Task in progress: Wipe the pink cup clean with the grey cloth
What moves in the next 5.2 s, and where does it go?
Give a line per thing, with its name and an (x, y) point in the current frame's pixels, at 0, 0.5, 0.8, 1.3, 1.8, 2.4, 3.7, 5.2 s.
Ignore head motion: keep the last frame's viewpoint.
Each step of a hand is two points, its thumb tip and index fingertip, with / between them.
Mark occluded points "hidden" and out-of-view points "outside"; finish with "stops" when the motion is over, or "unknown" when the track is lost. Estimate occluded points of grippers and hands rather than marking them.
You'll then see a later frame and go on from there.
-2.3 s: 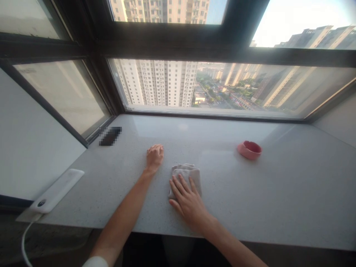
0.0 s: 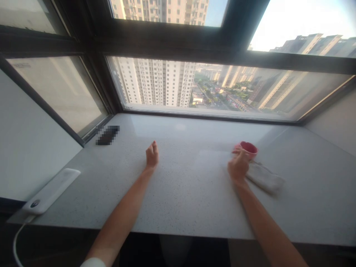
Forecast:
pink cup: (246, 150) (242, 149) (201, 153) (184, 155) stops
grey cloth: (264, 178) (264, 178) (264, 178) (264, 178) (254, 172) (175, 194) (185, 147) (181, 157)
left hand: (155, 141)/(157, 151) (157, 143)/(161, 149) (157, 143)/(161, 150) stops
right hand: (237, 154)/(233, 151) (239, 152)/(238, 149) (201, 159)/(199, 156) (192, 162)/(189, 153) (241, 174)/(248, 167) (161, 225)/(164, 189) (184, 156)/(182, 142) (183, 161)/(181, 163)

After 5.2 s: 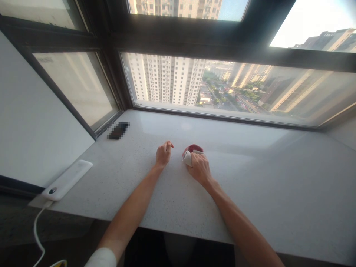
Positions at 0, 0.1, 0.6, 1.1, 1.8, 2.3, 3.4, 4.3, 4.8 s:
pink cup: (192, 153) (193, 153) (193, 158) (194, 162) stops
grey cloth: (191, 156) (192, 157) (206, 155) (209, 160) (209, 159) (209, 159) hidden (210, 164) (207, 162)
left hand: (169, 142)/(172, 149) (171, 142)/(174, 149) (200, 170)/(197, 149) (195, 163)/(196, 153) (199, 170)/(199, 156) (199, 171)/(200, 156) (200, 174)/(200, 159) (196, 163)/(198, 154) (193, 153)/(197, 153)
right hand: (192, 161)/(189, 162) (192, 161)/(190, 163) (201, 151)/(195, 152) (205, 153)/(197, 163) (206, 152)/(196, 161) (207, 152)/(196, 160) (205, 152)/(195, 160) (205, 153)/(197, 162) (198, 156)/(198, 168)

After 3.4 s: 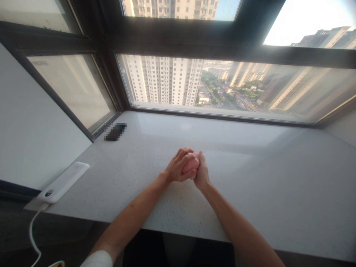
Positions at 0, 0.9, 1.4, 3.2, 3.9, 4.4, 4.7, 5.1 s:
left hand: (196, 174)/(196, 158) (192, 162)/(194, 154) (189, 152)/(193, 153) (195, 167)/(195, 153) (198, 172)/(196, 154) (196, 167)/(195, 153) (198, 174)/(195, 156) (191, 156)/(194, 152)
right hand: (202, 151)/(192, 160) (201, 152)/(193, 161) (194, 155)/(194, 167) (205, 154)/(193, 160) (207, 152)/(195, 161) (205, 153)/(195, 161) (207, 152)/(195, 159) (195, 159)/(196, 171)

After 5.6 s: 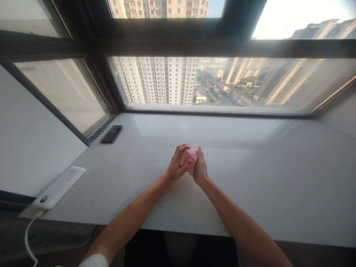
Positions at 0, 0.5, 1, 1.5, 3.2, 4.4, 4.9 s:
left hand: (190, 160)/(189, 149) (181, 147)/(189, 147) (187, 160)/(189, 148) (185, 157)/(188, 148) (195, 168)/(190, 150) (185, 154)/(190, 151) (187, 158)/(189, 150)
right hand: (200, 148)/(191, 157) (188, 153)/(191, 166) (197, 151)/(191, 160) (196, 151)/(190, 161) (201, 147)/(191, 156) (193, 152)/(190, 163) (197, 149)/(192, 159)

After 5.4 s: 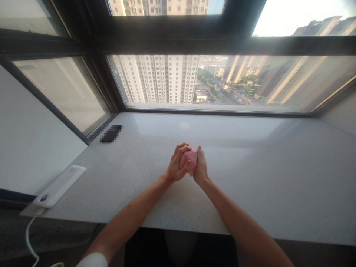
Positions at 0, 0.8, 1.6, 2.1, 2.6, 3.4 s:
left hand: (191, 163)/(191, 151) (193, 172)/(189, 144) (192, 164)/(190, 149) (188, 156)/(189, 148) (189, 159)/(191, 148) (190, 159)/(191, 150)

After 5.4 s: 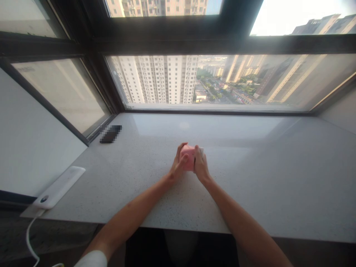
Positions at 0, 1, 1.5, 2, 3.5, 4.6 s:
grey cloth: (201, 154) hidden hidden hidden (187, 151) (189, 151)
left hand: (187, 155)/(187, 145) (193, 164)/(189, 146) (197, 169)/(192, 147) (191, 158)/(191, 147) (183, 150)/(186, 151) (183, 150)/(186, 148)
right hand: (197, 146)/(192, 157) (201, 145)/(191, 156) (200, 144)/(191, 154) (198, 146)/(189, 157) (187, 158)/(183, 142) (190, 160)/(182, 146)

